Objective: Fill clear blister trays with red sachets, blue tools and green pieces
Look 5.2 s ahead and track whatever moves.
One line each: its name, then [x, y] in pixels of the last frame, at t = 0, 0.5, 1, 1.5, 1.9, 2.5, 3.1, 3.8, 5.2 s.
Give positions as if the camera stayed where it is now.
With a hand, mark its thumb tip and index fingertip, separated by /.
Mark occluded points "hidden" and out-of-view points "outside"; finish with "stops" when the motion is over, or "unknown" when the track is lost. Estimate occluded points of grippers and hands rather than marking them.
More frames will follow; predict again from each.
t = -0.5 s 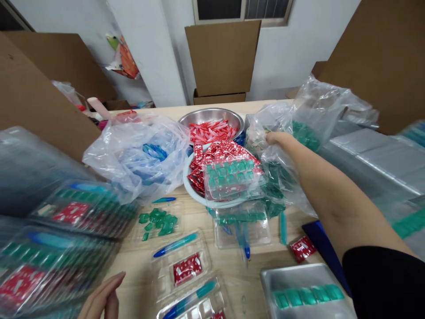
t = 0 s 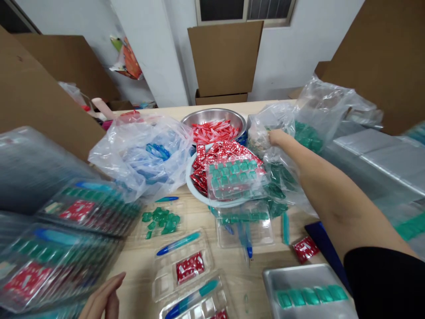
small stack of beige-green packets: hidden [273, 141] outside outside outside outside outside outside outside

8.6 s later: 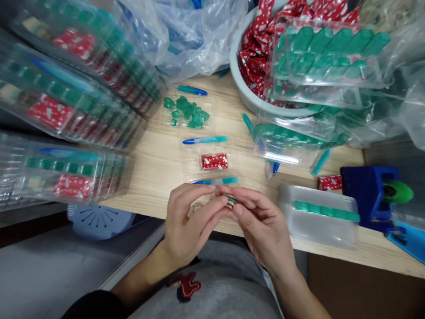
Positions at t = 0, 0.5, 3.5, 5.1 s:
small stack of beige-green packets: [230, 201] [227, 206] [189, 164] [189, 164]
left hand: [217, 201]/[223, 201] [214, 207]/[219, 213] [174, 172]/[179, 167] unknown
right hand: [232, 207]/[233, 190] [234, 208]/[235, 191] [198, 157]/[197, 157] unknown

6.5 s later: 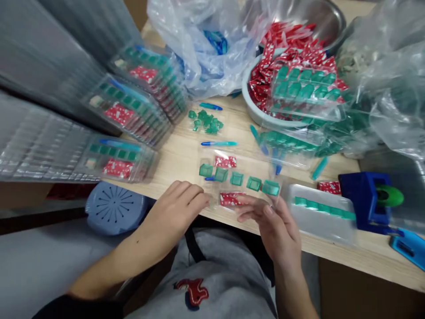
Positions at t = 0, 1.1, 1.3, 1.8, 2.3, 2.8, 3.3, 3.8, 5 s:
clear blister lid with five green pieces: [238, 183] [235, 200] [256, 192] [231, 185] [202, 194] [226, 191] [227, 188] stops
clear blister lid with five green pieces: hidden hidden hidden hidden hidden hidden hidden [293, 149] [257, 155]
left hand: [206, 202]/[208, 203] [192, 222]/[191, 231] [131, 215]/[133, 223] [249, 252]/[230, 179] [174, 216]/[196, 178] [205, 193]/[202, 179] [205, 184]/[203, 171] [204, 182]/[207, 174] [207, 174]/[202, 150]
right hand: [264, 205]/[260, 198] [259, 215]/[255, 214] [274, 211]/[274, 205] [260, 221]/[240, 202] [243, 216]/[248, 192] [248, 190]/[250, 183] [248, 191]/[250, 182] [332, 133]/[322, 146] [290, 186]/[295, 185]

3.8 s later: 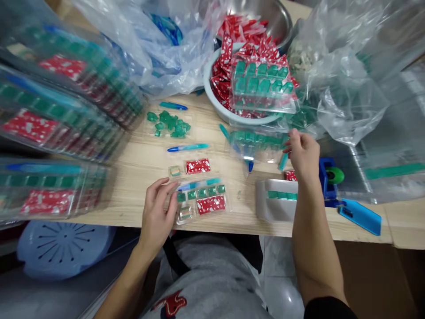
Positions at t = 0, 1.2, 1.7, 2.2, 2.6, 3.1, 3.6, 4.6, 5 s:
clear blister tray with red sachet and blue tool: [201, 200] [201, 200] [201, 200] [201, 200] [201, 200] [201, 200] [201, 200] [204, 200] [187, 167]
small stack of beige-green packets: [185, 213] [185, 213] [185, 213] [185, 213] [185, 213] [185, 213] [185, 213] [188, 213] [167, 180]
clear blister lid with five green pieces: [201, 195] [201, 195] [201, 195] [201, 195] [201, 195] [201, 195] [201, 195] [204, 195] [187, 160]
clear blister lid with five green pieces: [260, 144] [225, 159] [250, 211] [212, 172] [191, 150] [186, 155] [189, 155] [190, 155] hidden
left hand: [175, 194]/[178, 184] [170, 192]/[162, 163] [209, 214]/[214, 194] [185, 200]/[192, 183] [142, 176]/[148, 174] [162, 166]/[163, 159] [166, 174]/[170, 171] [182, 207]/[180, 198] [159, 171]/[159, 161]
right hand: [290, 126]/[284, 138] [260, 186]/[264, 186] [220, 203]/[215, 193] unknown

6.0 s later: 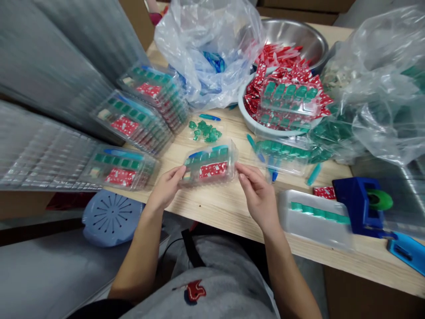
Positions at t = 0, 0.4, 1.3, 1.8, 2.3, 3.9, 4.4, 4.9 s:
clear blister tray with red sachet and blue tool: [209, 165] [207, 159] [214, 182] [145, 143] [129, 109] [118, 105] stops
clear blister tray with red sachet and blue tool: [209, 170] [208, 165] [214, 187] [148, 149] [132, 117] hidden hidden hidden
small stack of beige-green packets: [187, 177] [189, 180] [193, 187] hidden hidden hidden [78, 96] [78, 96]
clear blister lid with five green pieces: [208, 159] [207, 153] [214, 176] [141, 135] [130, 102] [122, 99] stops
left hand: [188, 166]/[191, 170] [187, 167]/[190, 171] [193, 174]/[195, 171] [98, 130]/[107, 128] [101, 88]/[108, 89] [239, 176]/[243, 172] outside outside
right hand: [240, 175]/[233, 165] [236, 182]/[237, 160] [233, 193]/[238, 177] [157, 163]/[171, 143] [127, 132]/[134, 119] [318, 200]/[318, 182] unknown

